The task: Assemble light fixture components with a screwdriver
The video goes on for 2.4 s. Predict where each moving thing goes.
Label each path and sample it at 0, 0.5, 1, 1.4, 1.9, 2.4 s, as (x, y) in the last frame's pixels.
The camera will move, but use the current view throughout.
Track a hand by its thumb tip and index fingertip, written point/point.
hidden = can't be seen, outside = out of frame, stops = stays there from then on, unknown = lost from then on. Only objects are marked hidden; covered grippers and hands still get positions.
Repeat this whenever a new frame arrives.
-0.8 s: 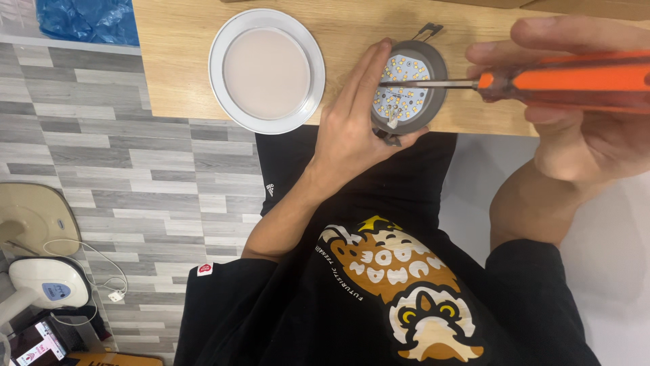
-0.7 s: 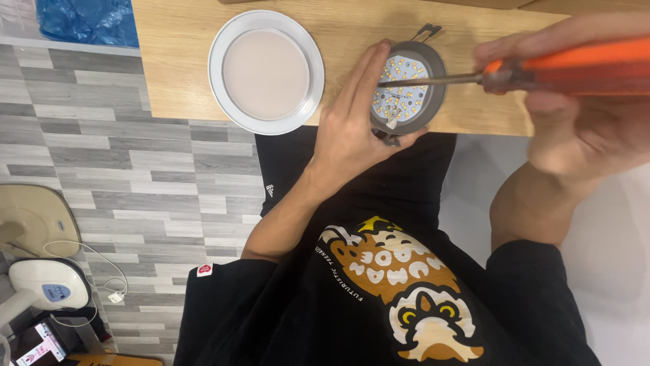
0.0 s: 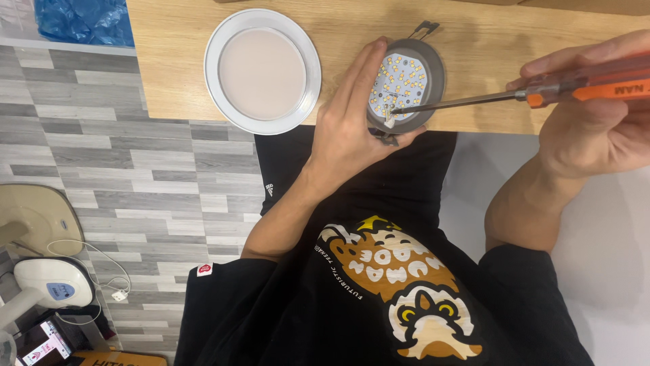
orange-handled screwdriver: (574, 88) (557, 105) (569, 94) (580, 71) outside (497, 87)
round gray LED light fixture: (403, 86) (404, 85) (411, 84) (409, 82) (415, 135) hidden
left hand: (429, 120)/(380, 50) (428, 121)/(380, 48) (429, 124)/(385, 45) (425, 117)/(386, 40) (427, 180)/(399, 81) unknown
right hand: (616, 111)/(579, 56) (585, 128)/(556, 76) (504, 105)/(596, 38) (541, 75)/outside outside (487, 102)/(486, 58)

